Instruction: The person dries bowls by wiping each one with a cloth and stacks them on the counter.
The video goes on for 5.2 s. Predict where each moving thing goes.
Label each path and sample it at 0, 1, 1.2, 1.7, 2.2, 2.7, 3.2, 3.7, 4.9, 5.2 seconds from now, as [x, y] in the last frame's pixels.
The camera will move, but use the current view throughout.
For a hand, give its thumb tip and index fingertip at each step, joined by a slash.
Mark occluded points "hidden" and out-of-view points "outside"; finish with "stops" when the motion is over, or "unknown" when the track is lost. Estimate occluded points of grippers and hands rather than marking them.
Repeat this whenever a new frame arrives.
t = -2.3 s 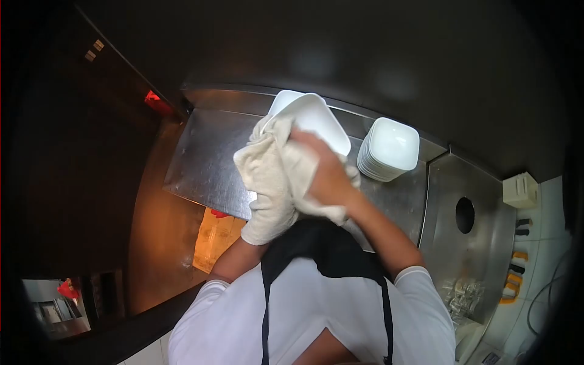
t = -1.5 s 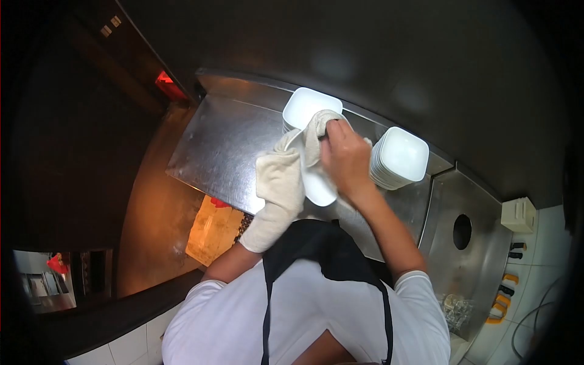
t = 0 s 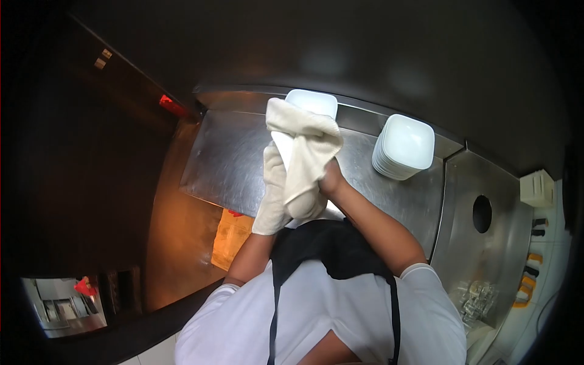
cream drying cloth: [299, 160] [297, 165] [291, 168] [258, 174] [249, 184] [239, 177] [282, 177] [263, 196] [277, 195] [269, 191]
white square bowl: [287, 153] [311, 110] stops
white square bowl: [408, 141] [408, 141] [408, 141] [408, 141] [409, 142] [434, 131] [393, 154] [330, 173] [310, 168] [300, 155]
left hand: [300, 171]/[294, 153] [293, 136]/[292, 123] [293, 140]/[291, 128] [239, 150]/[240, 140] [244, 158]/[243, 143] [236, 149]/[230, 137] [305, 153]/[303, 139] [314, 177]/[306, 144] [288, 165]/[293, 145] [272, 143]/[275, 128]
right hand: [299, 150]/[295, 135] [319, 201]/[317, 189] [330, 201]/[331, 190] [407, 170]/[408, 163] [407, 168]/[410, 164] [448, 159]/[443, 154] [411, 196]/[410, 191] [350, 186]/[349, 155] [321, 151]/[323, 133] [323, 183]/[315, 168]

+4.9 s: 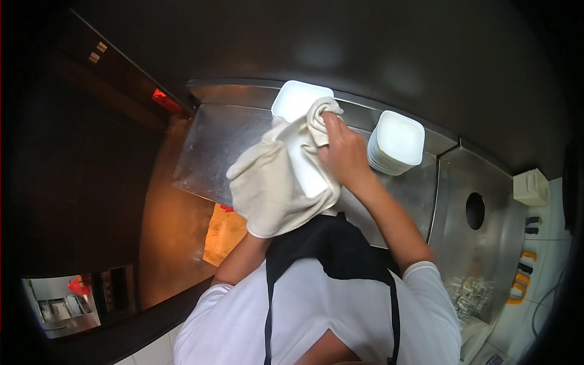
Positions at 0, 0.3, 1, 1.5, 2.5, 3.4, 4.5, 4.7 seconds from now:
cream drying cloth: [272, 187] [264, 183] [307, 148] [293, 145] [283, 159] [277, 177] [260, 191] [250, 188]
white square bowl: [306, 160] [295, 146] [277, 165] [283, 156] [303, 98] stops
white square bowl: [401, 138] [401, 138] [401, 138] [401, 138] [401, 138] [489, 161] [233, 130] [215, 135]
left hand: [283, 157]/[289, 137] [268, 135]/[270, 119] [300, 166]/[293, 152] [285, 159]/[281, 152] [283, 123]/[281, 124] [287, 163]/[280, 144] [186, 145]/[196, 128] [179, 155]/[185, 139]
right hand: [316, 144]/[318, 126] [317, 176]/[310, 161] [307, 174]/[299, 158] [294, 157]/[285, 146] [350, 182]/[357, 170] [489, 182]/[485, 173] [342, 214]/[338, 198] [375, 193]/[370, 174]

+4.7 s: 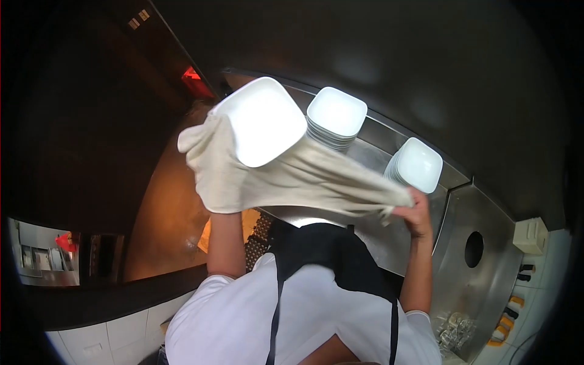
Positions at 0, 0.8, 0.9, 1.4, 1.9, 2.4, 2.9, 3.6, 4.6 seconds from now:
cream drying cloth: [278, 181] [294, 183] [292, 179] [283, 183] [332, 171] [300, 162] [312, 158] [309, 146] [326, 156]
white square bowl: [260, 121] [323, 148] [317, 152] [307, 142] [309, 128] [311, 115] [307, 89] [300, 85] [336, 101]
left hand: [216, 133]/[223, 119] [304, 140]/[307, 124] [301, 142]/[302, 124] [279, 131]/[285, 122] [342, 165]/[342, 141] [310, 119]/[306, 114] [284, 105]/[299, 108] [297, 111]/[312, 108] [318, 118]/[316, 121]
right hand: [392, 211]/[389, 192] [318, 179]/[316, 163] [333, 174]/[332, 162] [361, 160]/[357, 146] [347, 163]/[334, 142] [330, 190]/[321, 177] [372, 186]/[365, 175] [316, 111]/[309, 111] [390, 166]/[384, 154]

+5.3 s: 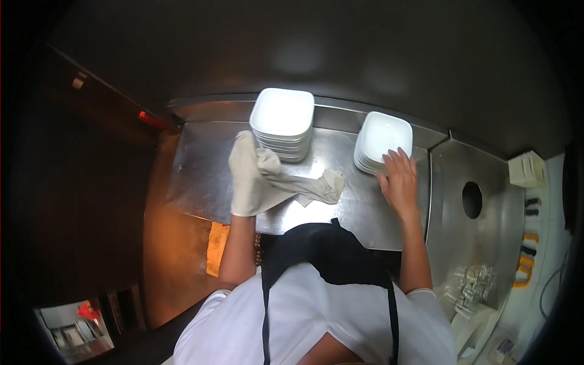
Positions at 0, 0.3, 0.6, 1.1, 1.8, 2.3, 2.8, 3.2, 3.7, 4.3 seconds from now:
cream drying cloth: [269, 181] [270, 188] [268, 192] [285, 204] [251, 219] [274, 211] [248, 211] [233, 193] [211, 188] [288, 198]
white square bowl: [387, 138] [389, 138] [414, 133] [337, 179] [238, 154] [301, 145] [280, 160] [280, 152] [242, 158] [243, 155]
left hand: [250, 139]/[261, 150] [245, 147]/[258, 163] [245, 158]/[275, 156] [325, 184]/[323, 157] [206, 173]/[213, 155] [266, 163]/[262, 149] [248, 169]/[253, 155] [233, 163]/[237, 151] [227, 169]/[228, 156] [260, 150]/[258, 149]
right hand: [384, 171]/[387, 156] [394, 168]/[390, 160] [426, 163]/[423, 158] [356, 221]/[355, 213] [337, 223]/[329, 207] [273, 164]/[281, 155] [258, 193]/[256, 175] [242, 175]/[244, 158] [267, 209]/[258, 193] [291, 206]/[283, 200]

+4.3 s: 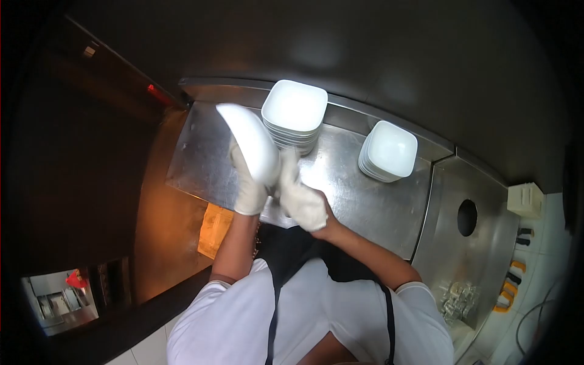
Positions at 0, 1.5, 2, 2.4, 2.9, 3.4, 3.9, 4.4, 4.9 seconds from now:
cream drying cloth: [290, 192] [241, 177] [249, 188] [235, 181] [227, 180] [252, 179] [256, 176] [235, 187] [257, 177]
white square bowl: [251, 143] [282, 99] stops
white square bowl: [392, 149] [437, 160] [307, 171] [303, 180] [209, 128] [280, 141] [294, 156] [266, 144] hidden
left hand: [268, 141]/[267, 139] [246, 158]/[244, 153] [274, 153]/[296, 138] [264, 163]/[271, 147] [174, 132]/[177, 120] [252, 143]/[256, 136] [260, 147]/[268, 144] [251, 152]/[251, 140] [266, 162]/[284, 143]
right hand: [291, 200]/[285, 193] [439, 176]/[441, 170] [310, 213]/[302, 202] [324, 182]/[339, 152] [328, 215]/[332, 205] [271, 184]/[268, 165] [296, 164]/[302, 152] [303, 172]/[297, 159] [266, 151]/[245, 127]

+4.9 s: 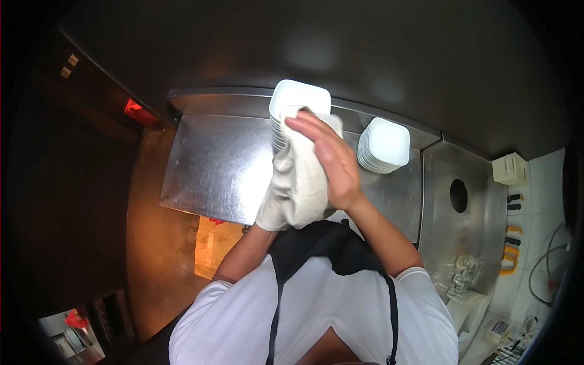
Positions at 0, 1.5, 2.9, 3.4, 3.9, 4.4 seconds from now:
cream drying cloth: [297, 176] [252, 163] [269, 157] [252, 166] [266, 179] [264, 184]
white square bowl: [390, 141] [390, 141] [390, 141] [390, 141] [390, 140] [433, 144]
left hand: [298, 161]/[305, 144] [244, 123]/[242, 125] [250, 119]/[267, 102] [263, 167]/[245, 140] [281, 180]/[270, 150] [285, 186]/[284, 162]
right hand: [323, 144]/[293, 124] [313, 133]/[309, 125] [338, 131]/[342, 112] [393, 162]/[390, 156] [393, 165]/[391, 158] [436, 168]/[432, 163]

